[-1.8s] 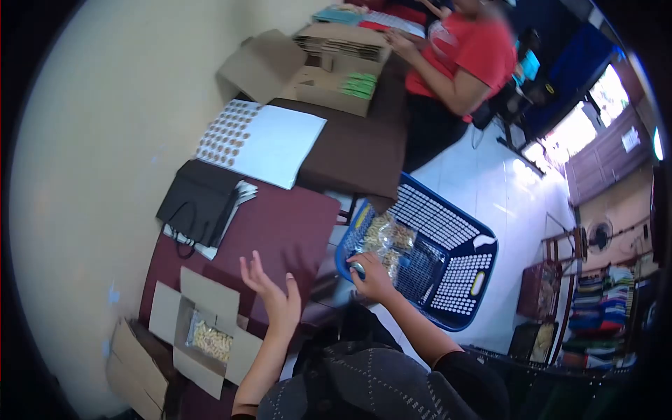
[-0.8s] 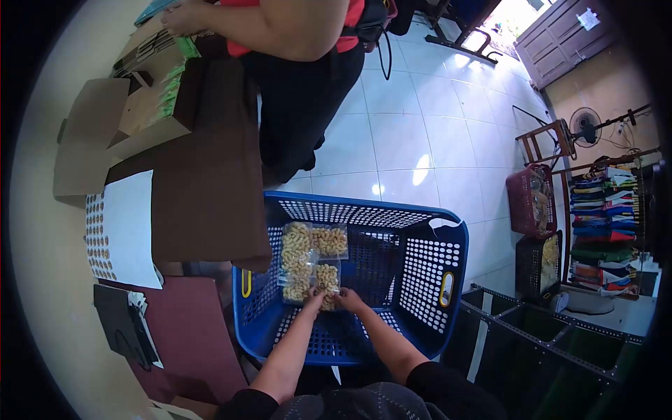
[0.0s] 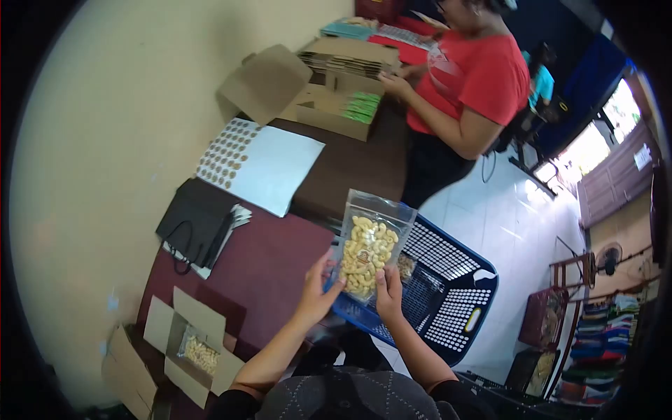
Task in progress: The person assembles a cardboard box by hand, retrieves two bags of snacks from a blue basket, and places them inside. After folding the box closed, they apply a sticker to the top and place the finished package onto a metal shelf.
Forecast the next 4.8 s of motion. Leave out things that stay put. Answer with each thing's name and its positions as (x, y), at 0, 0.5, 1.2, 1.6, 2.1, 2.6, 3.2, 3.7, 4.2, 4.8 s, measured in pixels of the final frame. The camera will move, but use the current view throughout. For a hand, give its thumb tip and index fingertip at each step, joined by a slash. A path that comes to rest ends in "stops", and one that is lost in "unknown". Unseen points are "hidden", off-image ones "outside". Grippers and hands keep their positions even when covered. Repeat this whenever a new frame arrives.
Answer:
clear zip bag of cashews: (368, 250) (176, 342) (166, 353) (168, 354) (169, 358) (180, 360) (174, 368) (178, 367) (177, 369) (186, 385)
left hand: (343, 282)/(329, 254) (176, 361)/(172, 343) (168, 362)/(166, 352) (167, 363)/(166, 353) (171, 368)/(165, 357) (169, 368)/(169, 357) (164, 377)/(166, 365) (187, 384)/(169, 366) (186, 384)/(167, 365) (173, 385)/(169, 372)
right hand: (380, 272)/(378, 265) (192, 356)/(190, 346) (164, 360)/(165, 346) (167, 358)/(168, 343) (171, 361)/(172, 348) (181, 351)/(182, 345) (171, 363)/(171, 354) (172, 366)/(172, 350) (169, 366)/(169, 350) (172, 368)/(175, 366)

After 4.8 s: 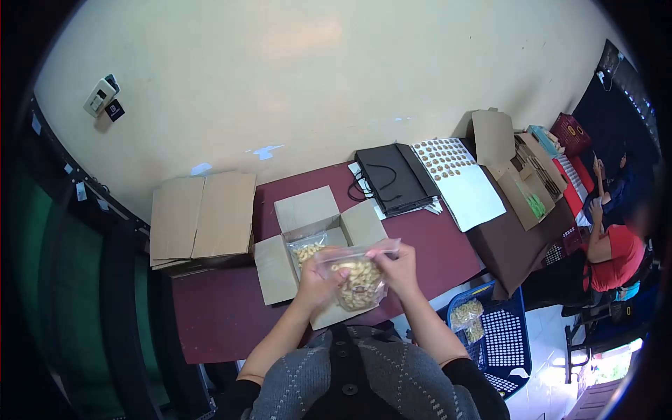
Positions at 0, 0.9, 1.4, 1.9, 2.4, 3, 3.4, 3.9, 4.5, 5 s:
clear zip bag of cashews: (357, 279) (344, 247) (354, 284) (350, 296) (329, 272) (319, 254) (331, 249) (332, 256) (334, 254) (330, 260)
left hand: (350, 269)/(351, 255) (366, 304)/(347, 244) (345, 277)/(347, 272) (324, 290)/(330, 281) (304, 258)/(290, 232) (307, 248)/(305, 230) (327, 282)/(314, 257) (319, 278)/(313, 259) (327, 268)/(316, 250) (431, 297)/(434, 272)
right hand: (367, 255)/(368, 256) (352, 275)/(349, 243) (369, 262)/(369, 256) (380, 274)/(372, 276) (364, 242)/(356, 241) (326, 253)/(340, 226) (337, 247)/(345, 226) (314, 255)/(312, 238) (319, 259)/(319, 235) (440, 286)/(455, 272)

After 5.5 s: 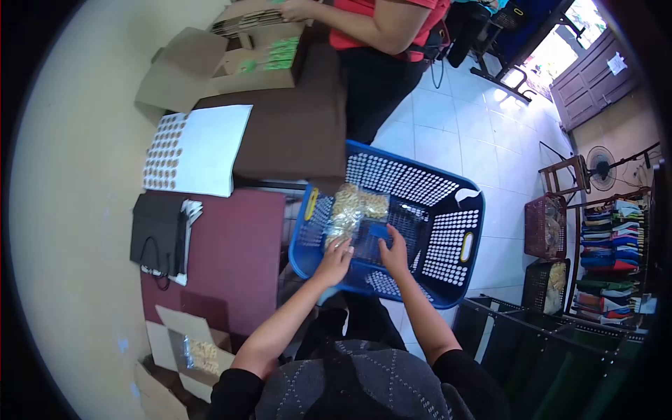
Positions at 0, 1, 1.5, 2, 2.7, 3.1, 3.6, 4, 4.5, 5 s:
clear zip bag of cashews: (348, 203) (352, 204) (307, 237) (169, 362) (169, 411) (166, 403) (166, 405) (166, 405) (167, 406) (170, 412)
left hand: (351, 250)/(348, 238) (353, 219)/(356, 224) (281, 247)/(281, 239) (163, 392)/(140, 355) outside/(168, 413) (171, 414)/(167, 405) (173, 415)/(167, 406) (182, 411)/(166, 405) (183, 412)/(167, 407) outside/(168, 408)
right hand: (381, 240)/(389, 225) (354, 221)/(363, 210) (335, 249)/(331, 224) (188, 359)/(191, 354) (165, 409)/(160, 396) (163, 404)/(156, 391) (165, 410)/(158, 398) (167, 416)/(154, 399) (160, 412)/(153, 396) outside/(160, 403)

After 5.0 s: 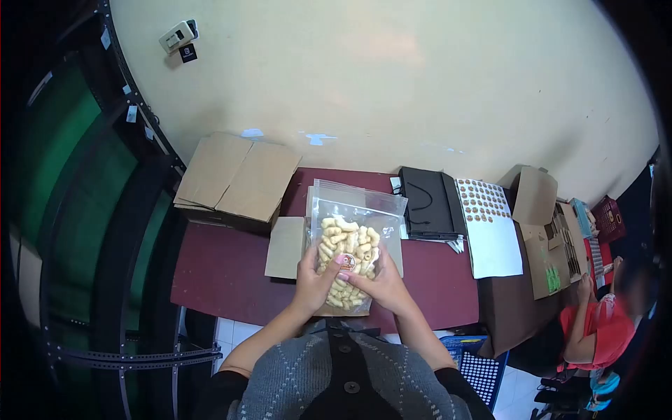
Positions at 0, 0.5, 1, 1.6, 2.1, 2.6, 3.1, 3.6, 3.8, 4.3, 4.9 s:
clear zip bag of cashews: (351, 252) (353, 273) (367, 255) (347, 270) (345, 265) (376, 256) (336, 234) (334, 238) stops
left hand: (334, 254)/(335, 238) (345, 257)/(345, 243) (334, 248)/(327, 216) (340, 254)/(343, 250) (318, 248)/(339, 249) (362, 312)/(368, 258) (303, 230)/(303, 224) (329, 254)/(326, 231) (330, 254)/(325, 233) (331, 254)/(325, 233) (397, 283)/(399, 258)
right hand: (347, 271)/(357, 238) (361, 256)/(358, 249) (396, 240)/(375, 232) (364, 249)/(363, 247) (378, 251)/(365, 251) (419, 227)/(417, 214) (371, 232)/(372, 231) (344, 244)/(348, 225) (340, 242)/(349, 225) (343, 236)/(357, 227) (395, 287)/(404, 277)

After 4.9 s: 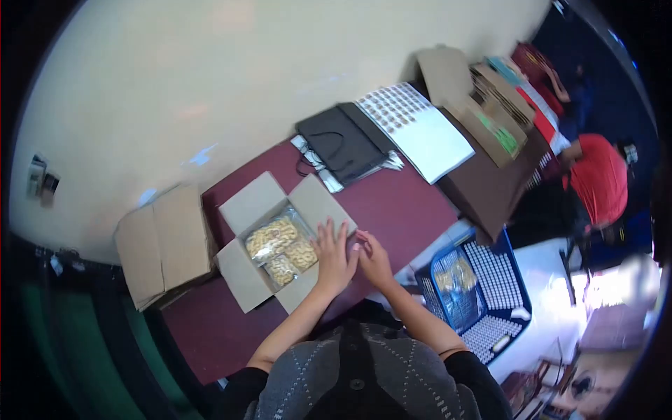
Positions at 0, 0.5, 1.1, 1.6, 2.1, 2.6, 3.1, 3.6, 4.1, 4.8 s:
clear zip bag of cashews: (445, 281) (445, 281) (445, 281) (446, 282) (488, 274) (428, 254) (267, 271) (250, 266) (256, 257) (258, 262)
left hand: (355, 247)/(342, 222) (458, 293)/(466, 280) (433, 274)/(425, 271) (436, 287)/(427, 273) (480, 287)/(476, 281) (420, 262)/(409, 237) (271, 277)/(261, 264) (250, 272)/(247, 260) (254, 262)/(251, 250) (242, 280)/(248, 258)
right hand: (357, 248)/(360, 232) (476, 301)/(483, 301) (446, 298)/(448, 299) (442, 292)/(438, 297) (482, 283)/(481, 283) (426, 259)/(426, 251) (285, 263)/(283, 252) (268, 260)/(265, 248) (271, 266)/(270, 236) (271, 272)/(274, 238)

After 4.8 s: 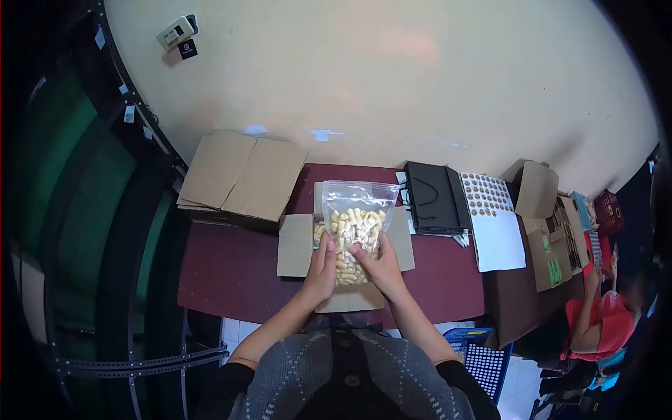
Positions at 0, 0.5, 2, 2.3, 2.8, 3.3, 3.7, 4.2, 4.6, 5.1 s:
clear zip bag of cashews: (356, 235) (357, 235) (362, 239) (361, 239) (358, 240) (361, 240) (368, 260) (359, 287) (362, 241) (364, 257)
left hand: (329, 241)/(337, 230) (349, 244)/(339, 230) (359, 262)/(346, 230) (356, 259)/(347, 231) (349, 248)/(345, 230) (362, 268)/(345, 230) (364, 278)/(360, 248) (339, 251)/(350, 246) (363, 278)/(358, 235) (355, 258)/(355, 254)
right hand: (350, 251)/(364, 230) (371, 240)/(369, 229) (370, 241)/(366, 235) (368, 241)/(366, 235) (368, 248)/(365, 235) (363, 250)/(366, 235) (392, 236)/(388, 233) (385, 246)/(368, 253) (360, 254)/(365, 227) (373, 246)/(376, 239)

